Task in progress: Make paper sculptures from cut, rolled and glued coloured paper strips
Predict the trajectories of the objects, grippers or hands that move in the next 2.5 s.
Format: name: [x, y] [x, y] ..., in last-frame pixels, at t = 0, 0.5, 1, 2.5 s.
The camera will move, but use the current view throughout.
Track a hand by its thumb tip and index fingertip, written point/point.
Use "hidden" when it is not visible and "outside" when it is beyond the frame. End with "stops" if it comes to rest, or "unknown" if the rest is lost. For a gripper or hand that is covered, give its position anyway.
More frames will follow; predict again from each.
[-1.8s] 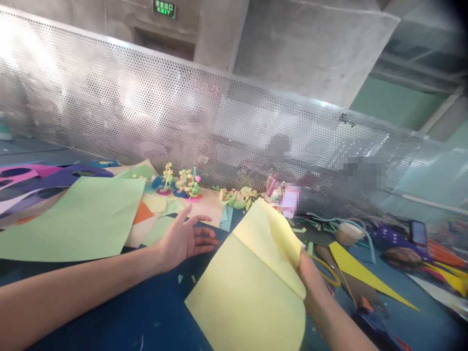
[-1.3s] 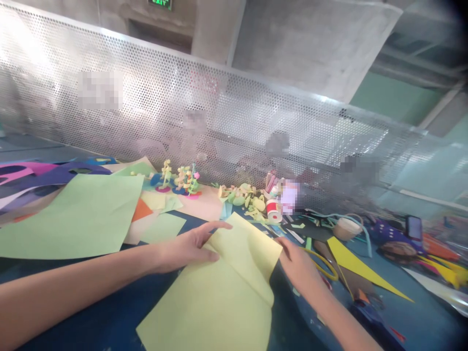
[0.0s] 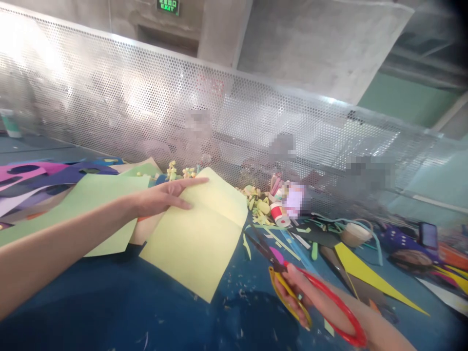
large pale yellow paper sheet: [196, 237] [188, 262] stops
scissors with red and yellow handles: [291, 281] [274, 290] [275, 289] [269, 287]
left hand: [194, 207]/[210, 181] [196, 220]/[216, 196] [197, 220]/[217, 196] [187, 224]/[213, 195]
right hand: [284, 263]/[288, 301] [272, 286]/[277, 314] [271, 285]/[278, 315] [270, 293]/[290, 317]

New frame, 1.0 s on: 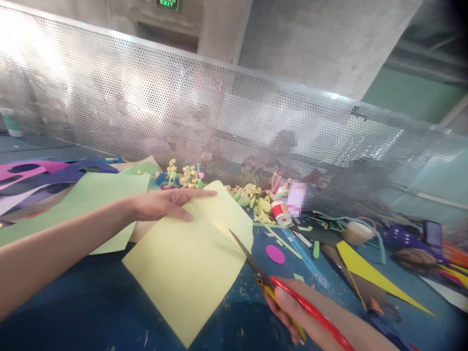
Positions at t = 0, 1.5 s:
left hand: [196, 218]/[217, 194] [186, 222]/[213, 193]
right hand: [273, 285]/[279, 315] [272, 294]/[292, 318]

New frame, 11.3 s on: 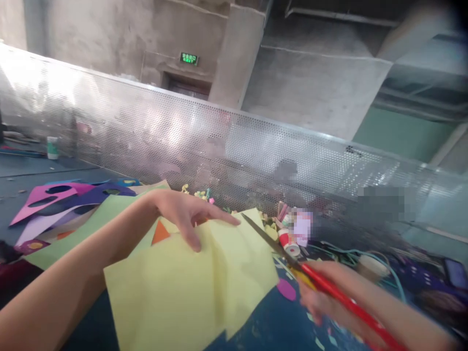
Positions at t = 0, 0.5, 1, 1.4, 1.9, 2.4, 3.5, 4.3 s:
large pale yellow paper sheet: [165, 297] [144, 280] [147, 303] stops
small pale yellow paper square: [246, 268] [179, 255] [241, 251] [235, 267] [230, 258] [242, 257] [241, 261] [241, 254]
scissors with red and yellow handles: [307, 274] [349, 304] [335, 299] stops
left hand: [197, 254]/[238, 226] [165, 237]/[178, 234] [218, 219]/[227, 207] [226, 244]/[225, 237] [222, 239]/[222, 238] [230, 252]/[236, 251] [231, 247]/[235, 247] [229, 250]/[231, 244]
right hand: [299, 299]/[300, 298] [352, 314]/[355, 313] [309, 259]/[309, 257] [255, 273]/[253, 246] [247, 271]/[248, 266] [254, 261]/[264, 254] [264, 254]/[261, 247] [263, 255]/[261, 252]

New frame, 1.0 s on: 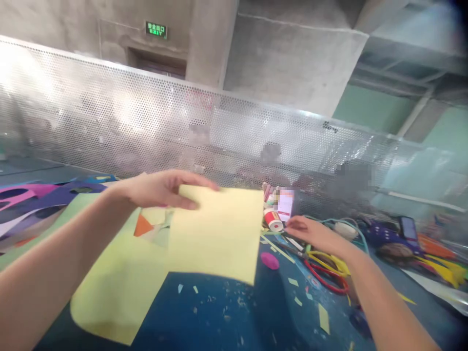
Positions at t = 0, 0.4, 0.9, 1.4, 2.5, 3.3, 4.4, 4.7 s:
small pale yellow paper square: [216, 234] [218, 250] [213, 242] [224, 239] [224, 243] [224, 236] [216, 229] [215, 227]
left hand: [189, 205]/[201, 192] [207, 229]/[207, 222] [203, 225]/[205, 224] [211, 236]/[218, 234] [212, 231]/[217, 231] [210, 234]/[213, 229] [207, 228]/[209, 221] [207, 227]/[208, 220]
right hand: [287, 232]/[287, 230] [238, 252]/[235, 228] [231, 252]/[231, 247] [237, 242]/[246, 234] [247, 234]/[244, 227] [244, 235]/[243, 232] [247, 234]/[246, 233] [248, 233]/[246, 237]

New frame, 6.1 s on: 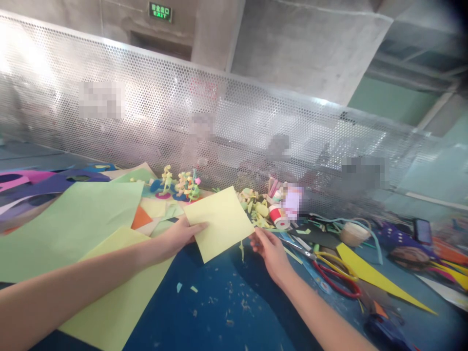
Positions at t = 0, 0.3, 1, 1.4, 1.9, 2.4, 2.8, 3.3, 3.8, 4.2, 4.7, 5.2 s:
small pale yellow paper square: [219, 223] [220, 223] [220, 224] [218, 224] [219, 223] [222, 223] [238, 211] [241, 242] [238, 226] [230, 230] [247, 234] [242, 229]
left hand: [209, 223]/[211, 215] [209, 222]/[211, 215] [209, 223]/[211, 215] [206, 217]/[209, 214] [206, 216]/[209, 214] [209, 218]/[212, 215] [213, 197]/[211, 180] [282, 212]/[274, 218] [266, 166]/[266, 174] [269, 172]/[264, 186] [269, 167]/[267, 178] [271, 165]/[263, 182]
right hand: [257, 228]/[252, 233] [259, 227]/[253, 235] [256, 229]/[252, 233] [253, 231]/[251, 234] [249, 234]/[256, 242] [251, 232]/[260, 242] [255, 225]/[266, 232] [276, 216]/[286, 221] [279, 168]/[272, 177] [277, 178]/[274, 183] [290, 172]/[282, 177] [286, 172]/[283, 178]

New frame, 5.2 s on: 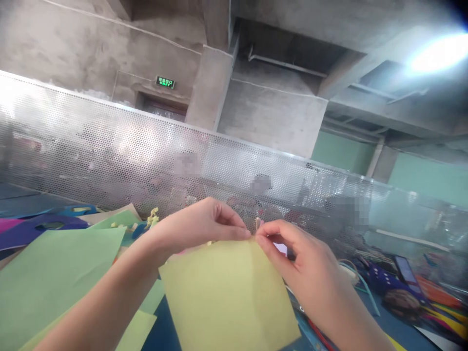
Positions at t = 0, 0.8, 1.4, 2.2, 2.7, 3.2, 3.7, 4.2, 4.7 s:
small pale yellow paper square: [229, 297] [233, 294] [237, 294] [239, 294] [240, 294] [236, 287] stops
left hand: [250, 235]/[245, 245] [250, 232]/[246, 240] [249, 232]/[247, 238] [249, 231]/[247, 238] [250, 231]/[248, 238] [247, 233]/[244, 239] [245, 230]/[243, 236] stops

